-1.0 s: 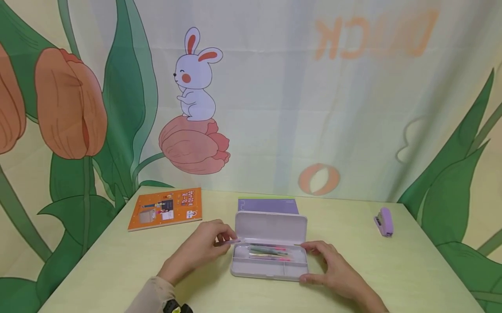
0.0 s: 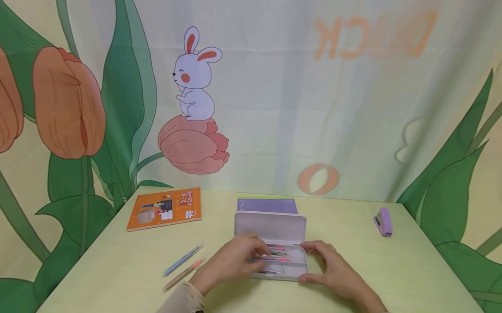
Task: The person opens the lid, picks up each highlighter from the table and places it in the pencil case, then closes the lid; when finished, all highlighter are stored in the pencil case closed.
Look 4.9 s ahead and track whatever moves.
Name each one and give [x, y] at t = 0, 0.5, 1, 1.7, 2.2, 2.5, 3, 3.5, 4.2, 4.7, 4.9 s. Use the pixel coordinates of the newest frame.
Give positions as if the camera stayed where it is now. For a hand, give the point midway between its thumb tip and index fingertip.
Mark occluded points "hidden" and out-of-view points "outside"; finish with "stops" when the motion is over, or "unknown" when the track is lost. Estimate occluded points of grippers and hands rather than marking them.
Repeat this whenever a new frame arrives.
blue highlighter: [182, 261] [182, 261] [182, 261] [184, 259] [185, 255] [187, 248] [211, 240] [245, 245] [258, 259] [259, 264] [259, 264]
left hand: [265, 251] [243, 235] [210, 230] [196, 249] [194, 247] [198, 239] [221, 233] [249, 238] [257, 249] [242, 238] [230, 234]

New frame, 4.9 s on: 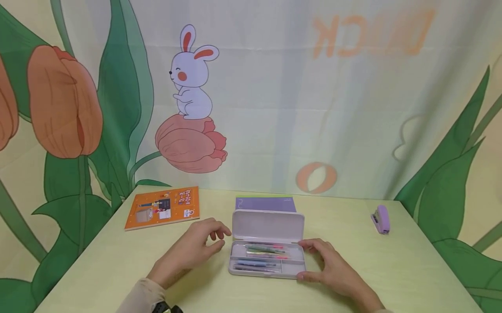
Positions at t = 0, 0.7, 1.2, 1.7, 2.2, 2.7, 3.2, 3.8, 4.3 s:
orange highlighter: [182, 273] [182, 273] [185, 270] [186, 269] [187, 263] [203, 251] [240, 250] [254, 265] [255, 266]
left hand: [229, 233] [202, 247] [197, 260] [197, 260] [200, 255] [214, 244] [247, 245] [258, 253] [238, 232]

